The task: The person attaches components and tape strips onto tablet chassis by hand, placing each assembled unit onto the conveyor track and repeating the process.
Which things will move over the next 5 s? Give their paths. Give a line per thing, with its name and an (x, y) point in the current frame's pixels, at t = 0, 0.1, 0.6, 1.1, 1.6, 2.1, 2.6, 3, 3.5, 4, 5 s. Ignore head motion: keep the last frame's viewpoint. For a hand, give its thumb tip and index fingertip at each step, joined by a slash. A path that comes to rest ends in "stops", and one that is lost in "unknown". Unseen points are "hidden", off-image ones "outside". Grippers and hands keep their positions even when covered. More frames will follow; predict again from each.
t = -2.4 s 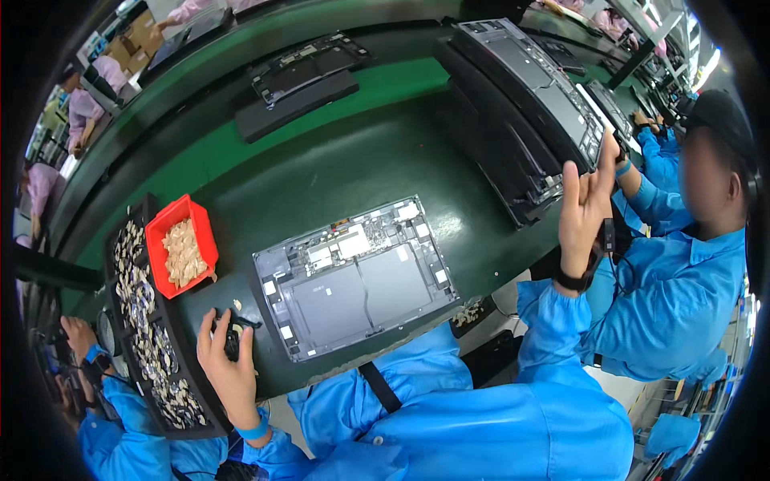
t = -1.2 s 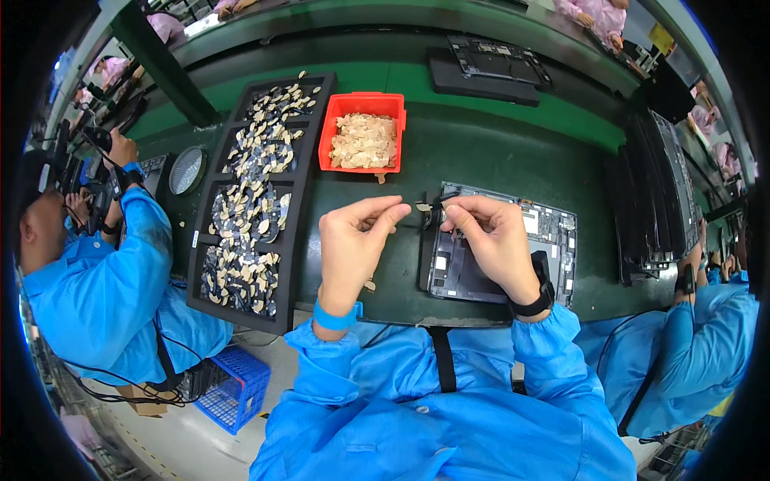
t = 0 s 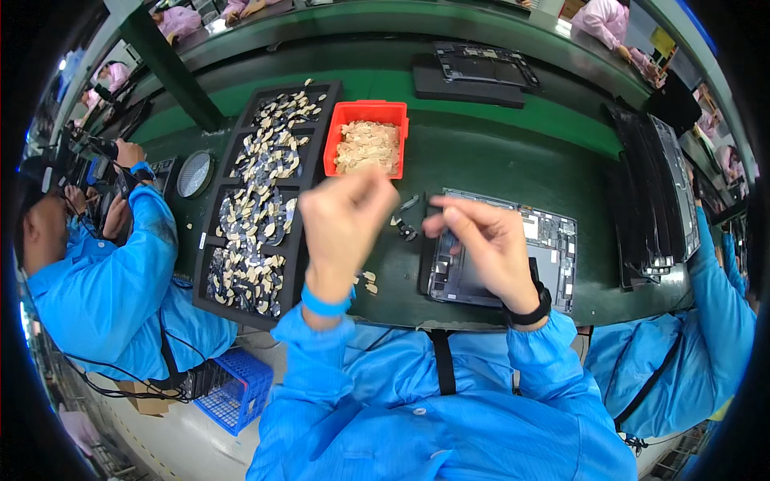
open tablet chassis on black foam pad: (503, 250) (503, 250) (503, 250) (503, 250) (503, 250) (503, 250) (503, 250) (505, 259) (490, 293) stops
black flex cable: (431, 214) (438, 216) (477, 224) (483, 230) (472, 244) (451, 233) (477, 231) (577, 281) (546, 266) (540, 266) (537, 269)
left hand: (384, 177)/(380, 172) (382, 158)/(374, 161) (475, 226)/(484, 226) (469, 230)/(468, 215) (463, 255)/(464, 234) (422, 209)/(425, 204) (472, 226)/(472, 226) (522, 257)/(543, 216) (514, 282)/(534, 260) (513, 288)/(526, 267) (505, 286)/(531, 264)
right hand: (445, 216)/(431, 204) (463, 191)/(458, 168) (483, 232)/(473, 211) (496, 226)/(486, 214) (475, 256)/(461, 240) (481, 255)/(466, 236) (489, 230)/(484, 202) (584, 278)/(578, 269) (551, 266)/(550, 262) (546, 265)/(545, 265) (544, 266)/(542, 268)

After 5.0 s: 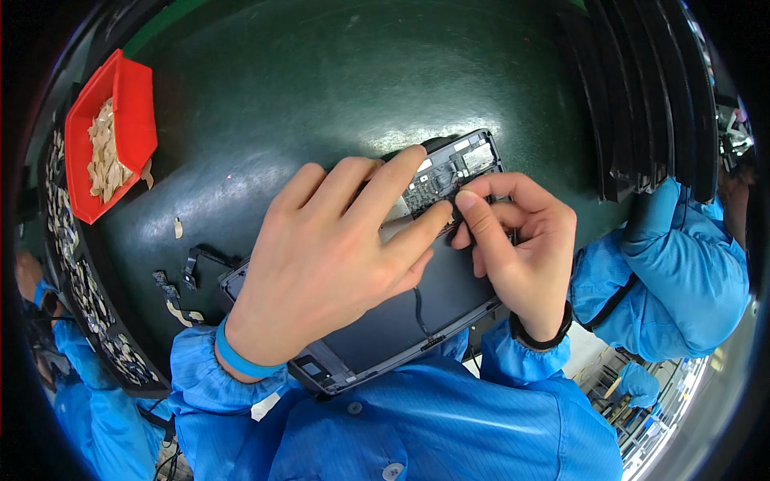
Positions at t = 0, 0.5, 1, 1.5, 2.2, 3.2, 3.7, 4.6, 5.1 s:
open tablet chassis on black foam pad: (373, 265) (373, 263) (375, 262) (387, 254) (388, 246) (376, 233) (414, 131) outside outside
black flex cable: (454, 209) (449, 211) (457, 209) (511, 234) (501, 219) hidden hidden hidden hidden
left hand: (398, 251)/(438, 207) (400, 250)/(431, 212) (410, 242)/(424, 207) (487, 252)/(502, 233) (477, 242)/(492, 222) (489, 274)/(519, 212) (312, 396)/(193, 354) (153, 313)/(126, 290) (171, 325)/(140, 300)
right hand: (465, 201)/(462, 199) (457, 197)/(456, 194) (465, 199)/(458, 196) (538, 189)/(533, 177) (524, 198)/(514, 185) (529, 185)/(502, 170) (575, 124)/(575, 72) unknown

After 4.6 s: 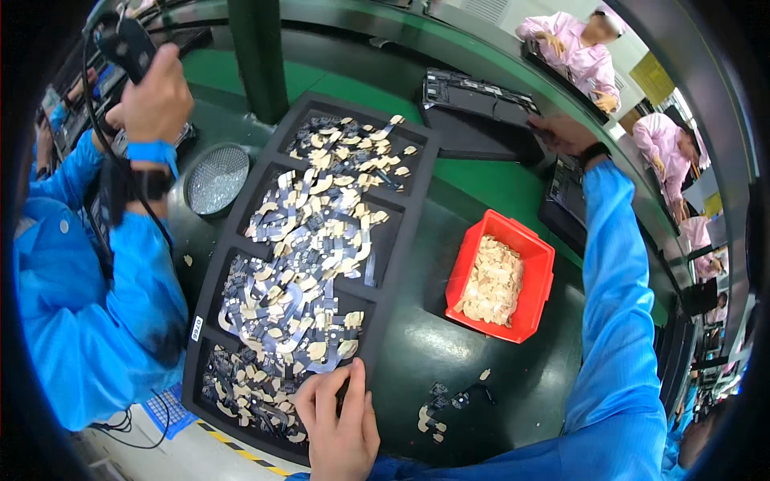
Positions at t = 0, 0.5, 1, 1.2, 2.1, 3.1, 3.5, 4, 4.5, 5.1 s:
open tablet chassis on black foam pad: (479, 101) (478, 109) (642, 318) (570, 372) (578, 395) stops
black flex cable: (474, 392) (474, 392) (474, 392) (474, 379) (546, 415) (545, 414) (543, 413) (533, 409) (548, 411) (535, 403)
black flex cable: (431, 411) (431, 411) hidden hidden (461, 373) (471, 376) stops
left hand: (368, 399)/(362, 366) (362, 413)/(364, 381) (464, 396)/(472, 371) (463, 384)/(461, 369) (460, 415)/(465, 377) (545, 438)/(543, 417) (538, 441)/(539, 427) (508, 318)/(519, 297) (530, 428)/(550, 418) (526, 354)/(539, 350)
right hand: (531, 116)/(539, 135) (540, 123)/(532, 113) (655, 408)/(664, 388) (591, 433)/(594, 418) (562, 413)/(552, 401) (545, 405)/(528, 390) (547, 402)/(535, 387) (547, 399)/(540, 380) (530, 421)/(520, 415) (534, 415)/(523, 410)

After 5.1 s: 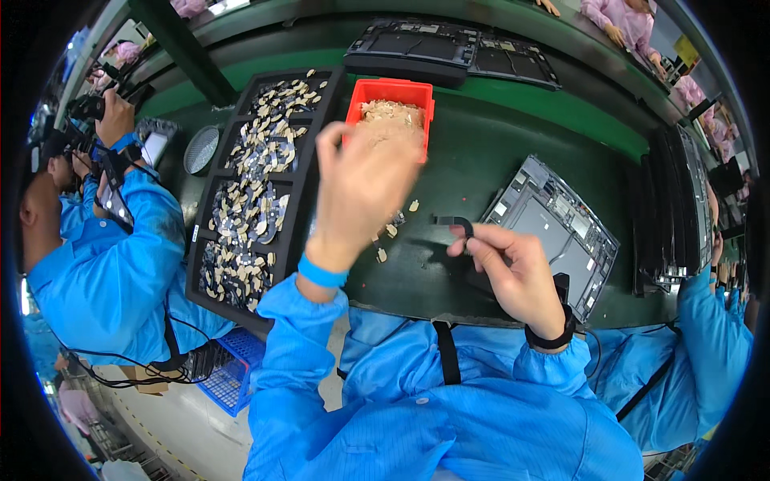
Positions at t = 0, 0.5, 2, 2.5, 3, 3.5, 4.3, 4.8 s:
open tablet chassis on black foam pad: (551, 234) (551, 234) (556, 280) (545, 282) (543, 283) (542, 284) (540, 283) (547, 283)
black flex cable: (458, 225) (484, 207) (609, 285) (586, 261) (583, 262) (580, 262) (592, 264) (601, 279)
left hand: (412, 171)/(418, 160) (483, 220)/(484, 219) (549, 266)/(573, 257) (554, 252)/(576, 254) (552, 256)/(573, 256) (553, 256)/(573, 256) (569, 259)/(580, 253) (594, 286)/(597, 279)
right hand: (471, 244)/(457, 240) (489, 234)/(491, 200) (613, 275)/(615, 270) (589, 256)/(586, 257) (587, 257)/(584, 259) (585, 258)/(581, 259) (604, 262)/(606, 257) (608, 271)/(609, 265)

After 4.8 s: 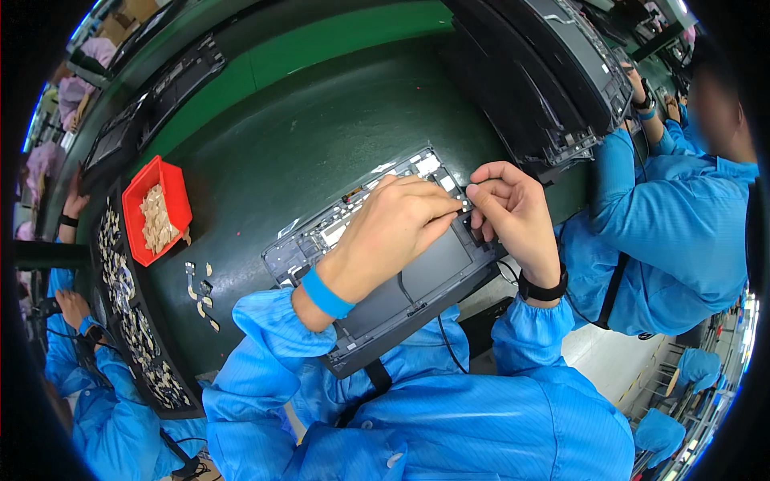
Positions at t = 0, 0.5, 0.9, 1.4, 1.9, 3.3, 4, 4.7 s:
open tablet chassis on black foam pad: (383, 256) (393, 248) (398, 244) (398, 244) (400, 243) (382, 245) (342, 91) (185, 74)
open tablet chassis on black foam pad: (185, 77) (185, 77) (185, 77) (185, 77) (185, 77) (185, 77) (185, 77) (116, 148)
left hand: (453, 223)/(455, 210) (450, 218)/(452, 208) (449, 221)/(453, 210) (445, 218)/(450, 205) (451, 221)/(454, 208) (469, 290)/(463, 222) (360, 327)/(340, 277) (247, 307)/(219, 293)
right hand: (471, 190)/(473, 178) (488, 182)/(488, 173) (484, 186)/(484, 179) (482, 186)/(480, 179) (483, 185)/(480, 179) (483, 189)/(482, 193) (443, 61)/(435, 55) (159, 110)/(193, 81)

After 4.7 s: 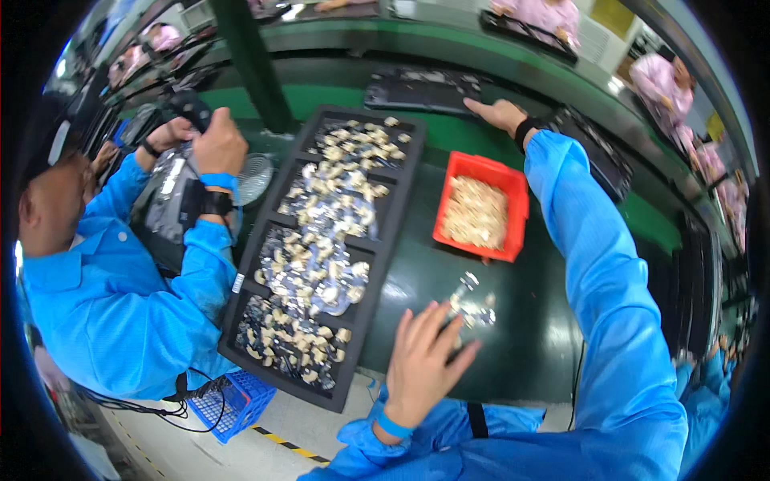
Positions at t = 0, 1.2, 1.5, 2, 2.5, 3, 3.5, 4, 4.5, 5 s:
open tablet chassis on black foam pad: (423, 89) (580, 328) (589, 335) stops
black flex cable: (469, 305) (469, 305) (464, 299) (493, 304) (520, 327) (538, 328) (552, 352) (551, 314) (556, 334) (568, 291)
left hand: (472, 346)/(461, 317) (456, 332)/(447, 305) (466, 319)/(462, 290) (465, 303)/(463, 287) (509, 335)/(504, 323) (525, 332)/(522, 318) (547, 363)/(536, 357) (533, 307)/(543, 293) (549, 331)/(542, 327) (572, 302)/(547, 305)
right hand: (465, 106)/(494, 114) (627, 360)/(648, 342) (514, 354)/(528, 328) (499, 313)/(499, 296) (525, 323)/(525, 321) (546, 323)/(534, 305) (563, 332)/(544, 321) (552, 327)/(539, 311) (559, 318)/(546, 306) (573, 292)/(575, 263)

